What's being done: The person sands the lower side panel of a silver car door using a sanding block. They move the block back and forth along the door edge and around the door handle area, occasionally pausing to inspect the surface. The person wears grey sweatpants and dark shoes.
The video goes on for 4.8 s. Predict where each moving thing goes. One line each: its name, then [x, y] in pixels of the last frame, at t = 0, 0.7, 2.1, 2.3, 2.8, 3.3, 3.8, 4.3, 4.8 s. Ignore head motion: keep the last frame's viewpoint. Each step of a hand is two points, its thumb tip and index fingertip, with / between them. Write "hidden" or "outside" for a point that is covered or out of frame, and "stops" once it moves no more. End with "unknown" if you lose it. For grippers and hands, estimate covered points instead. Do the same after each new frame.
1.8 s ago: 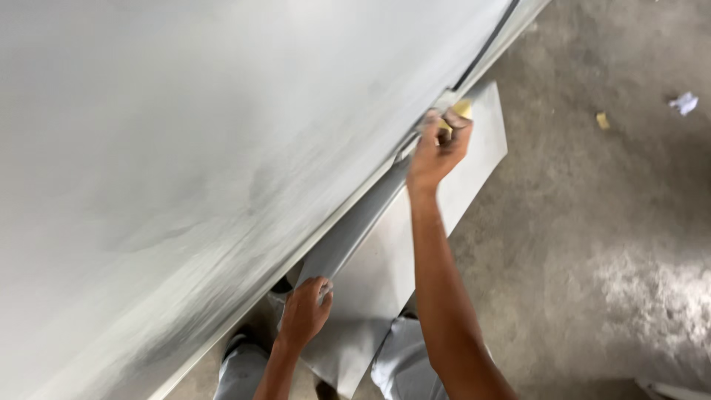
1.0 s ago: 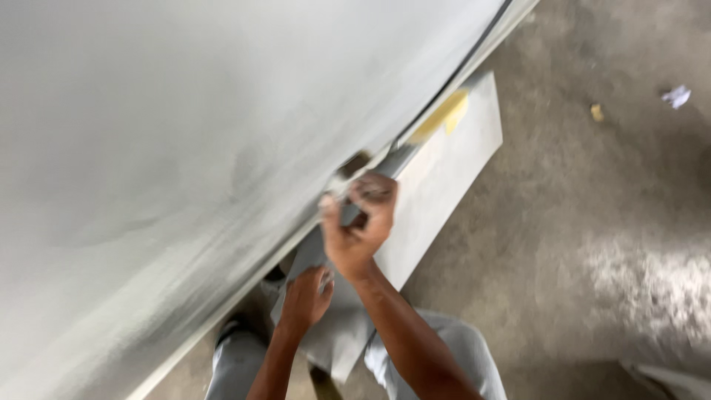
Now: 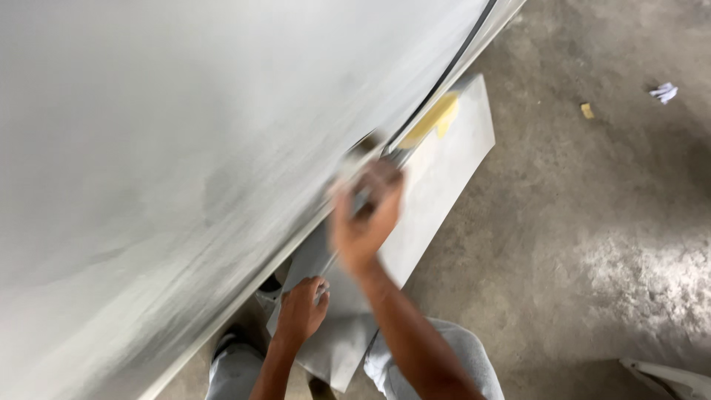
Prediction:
sanding block wrapped in grey sandpaper: [359, 160] [347, 161] [461, 18] [351, 121] [335, 124] [369, 52] outside outside [453, 14]
left hand: [325, 294]/[323, 286] [326, 291]/[324, 285] [328, 273]/[324, 264] [328, 279]/[325, 271] [332, 279]/[328, 270] [339, 273]/[333, 260] [337, 272]/[333, 260] [336, 268]/[332, 259] [327, 265]/[324, 255]
right hand: [344, 182]/[365, 165] [327, 185]/[356, 173] [447, 26]/[461, 27] [352, 172]/[372, 159] [355, 165]/[372, 158] [396, 99]/[415, 88] [392, 55]/[418, 39] [436, 5]/outside [439, 23]/[461, 35]

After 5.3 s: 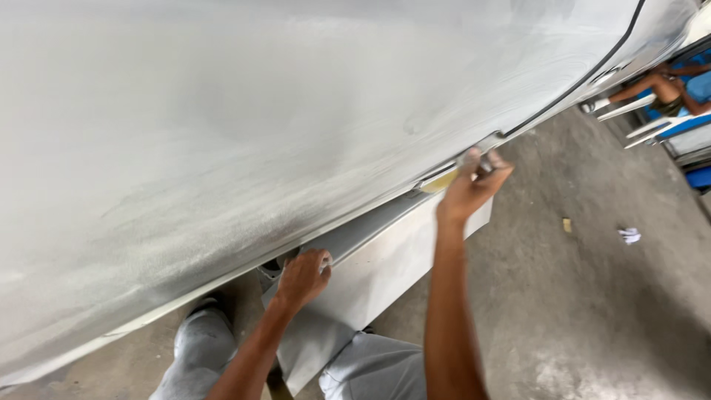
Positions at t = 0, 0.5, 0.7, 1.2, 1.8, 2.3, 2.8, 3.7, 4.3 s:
sanding block wrapped in grey sandpaper: [482, 150] [472, 156] [322, 219] [279, 225] [263, 245] [291, 234] [265, 238] [441, 174] [408, 187]
left hand: [330, 269]/[328, 261] [310, 275]/[309, 268] [321, 276]/[320, 270] [318, 279]/[312, 273] [307, 285]/[306, 277] [296, 286]/[296, 270] [314, 290]/[309, 278] [293, 296]/[288, 281] [299, 299]/[291, 283]
right hand: [478, 139]/[490, 148] [458, 156]/[478, 156] [318, 223]/[344, 221] [312, 215]/[349, 213] [288, 238]/[302, 241] [305, 225]/[325, 226] [275, 241]/[302, 238] [429, 180]/[451, 175] [391, 196]/[418, 193]

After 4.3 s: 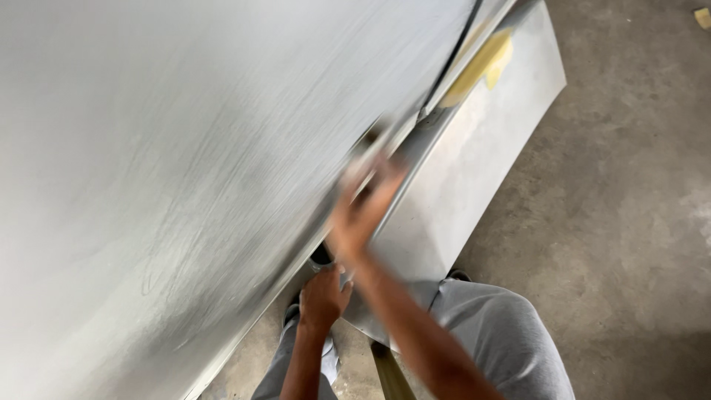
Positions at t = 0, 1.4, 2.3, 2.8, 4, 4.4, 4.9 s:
sanding block wrapped in grey sandpaper: [366, 150] [409, 76] [288, 240] [288, 245] [400, 92] [264, 273] [262, 271]
left hand: [351, 283]/[340, 269] [332, 288]/[321, 274] [329, 290]/[321, 280] [330, 286]/[328, 281] [311, 292]/[315, 288] [330, 286]/[332, 281] [342, 289]/[344, 283]
right hand: [355, 168]/[378, 153] [392, 92]/[416, 74] [287, 251]/[298, 240] [285, 264]/[296, 258] [384, 109]/[411, 94] [280, 269]/[281, 270] [287, 263]/[288, 264]

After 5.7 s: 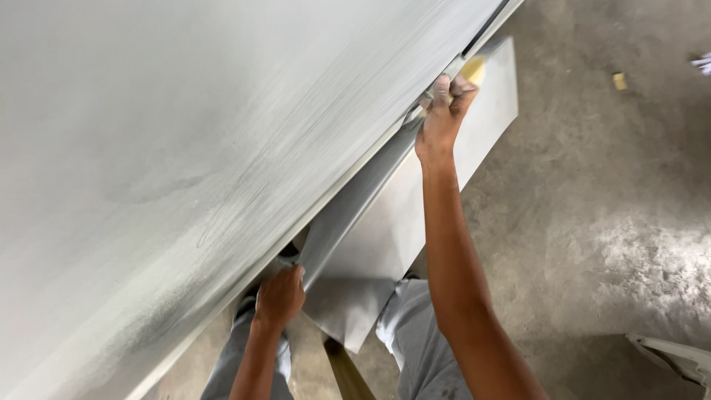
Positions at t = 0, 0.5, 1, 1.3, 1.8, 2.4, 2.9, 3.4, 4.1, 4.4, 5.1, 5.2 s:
sanding block wrapped in grey sandpaper: [441, 84] [307, 257] [380, 315] [394, 307] [377, 305] [360, 297] [362, 303] [357, 304] [364, 317] [359, 318] [367, 320] [372, 313]
left hand: [299, 277]/[299, 274] [296, 262]/[294, 255] [398, 358]/[393, 291] [402, 348]/[404, 299] [383, 339]/[391, 301] [367, 335]/[366, 304] [373, 340]/[367, 320] [372, 341]/[370, 322] [378, 353]/[377, 341] [365, 350]/[363, 333] [381, 358]/[377, 339] [382, 360]/[378, 333]
right hand: [446, 73]/[456, 70] [324, 266]/[311, 235] [396, 303]/[384, 288] [413, 296]/[398, 289] [385, 305]/[377, 285] [380, 281]/[356, 275] [382, 284]/[356, 277] [379, 284]/[355, 280] [371, 301]/[355, 289] [380, 296]/[368, 300] [379, 310]/[371, 288] [382, 302]/[375, 280]

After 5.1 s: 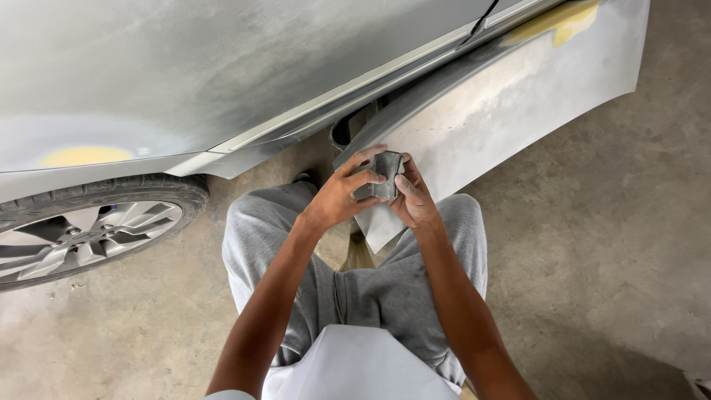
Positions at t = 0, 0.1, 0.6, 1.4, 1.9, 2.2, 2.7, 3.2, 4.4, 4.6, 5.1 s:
sanding block wrapped in grey sandpaper: [386, 176] [391, 171] [388, 82] [353, 36] [351, 25] outside outside outside outside [386, 48] outside
left hand: [387, 206]/[387, 183] [386, 206]/[388, 176] [354, 183]/[354, 170] [370, 185]/[368, 173] [377, 186]/[377, 173] [364, 192]/[361, 181] [369, 190]/[366, 180] [369, 187]/[366, 176] [375, 192]/[371, 181] [382, 191]/[381, 178] [381, 191]/[377, 180]
right hand: [399, 176]/[398, 158] [404, 172]/[404, 155] [375, 99]/[399, 70] [367, 59]/[375, 29] [385, 28]/outside outside outside outside outside [398, 52]/[417, 33] [461, 8]/outside

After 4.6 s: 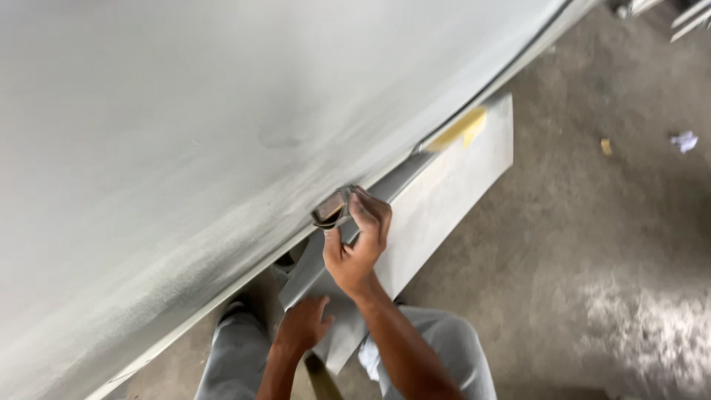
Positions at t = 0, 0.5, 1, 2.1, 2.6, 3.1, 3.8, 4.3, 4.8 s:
sanding block wrapped in grey sandpaper: [336, 208] [422, 144] [423, 140] [439, 92] [492, 46] [505, 23] [410, 108] [477, 60] [505, 43]
left hand: [333, 317]/[327, 298] [331, 317]/[323, 301] [331, 311]/[322, 299] [331, 297]/[320, 280] [330, 294]/[318, 278] [330, 287]/[320, 272] [336, 293]/[326, 277] [329, 294]/[318, 279] [326, 291]/[314, 276]
right hand: [350, 211]/[368, 192] [404, 161]/[429, 147] [396, 159]/[427, 141] [408, 119]/[446, 101] [458, 56]/[494, 43] [466, 22]/[514, 6] [375, 144]/[430, 110] [451, 65]/[493, 46] [475, 32]/[504, 35]

